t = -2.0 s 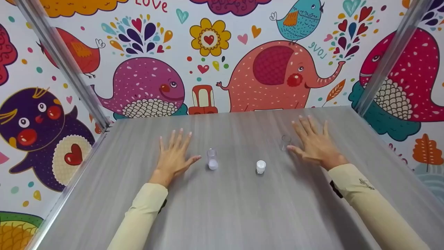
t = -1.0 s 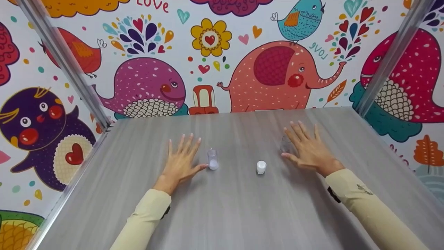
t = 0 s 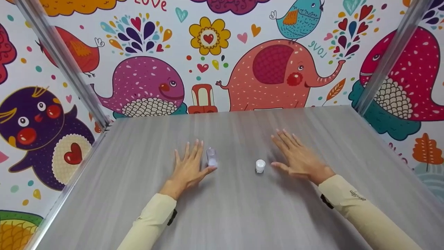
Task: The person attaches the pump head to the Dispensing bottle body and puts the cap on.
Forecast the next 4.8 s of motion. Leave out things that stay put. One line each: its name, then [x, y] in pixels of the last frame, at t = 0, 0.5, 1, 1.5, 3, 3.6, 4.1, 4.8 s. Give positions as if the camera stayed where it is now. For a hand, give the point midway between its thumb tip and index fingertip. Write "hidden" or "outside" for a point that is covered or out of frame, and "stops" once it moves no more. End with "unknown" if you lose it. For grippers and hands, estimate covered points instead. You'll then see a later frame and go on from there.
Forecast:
right hand: [272, 154] [267, 157] [264, 157] [262, 160] [258, 169] [258, 169] [257, 168] [254, 162]

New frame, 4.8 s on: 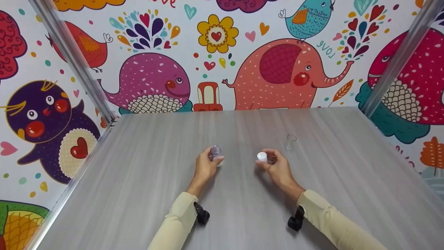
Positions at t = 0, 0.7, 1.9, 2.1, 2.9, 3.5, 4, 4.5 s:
white pump head: [262, 158] [253, 151] [242, 147] [241, 147] [233, 145] [227, 146] [224, 145] [223, 142]
right hand: [259, 161] [251, 156] [238, 151] [238, 151] [228, 149] [224, 151] [221, 150] [221, 145]

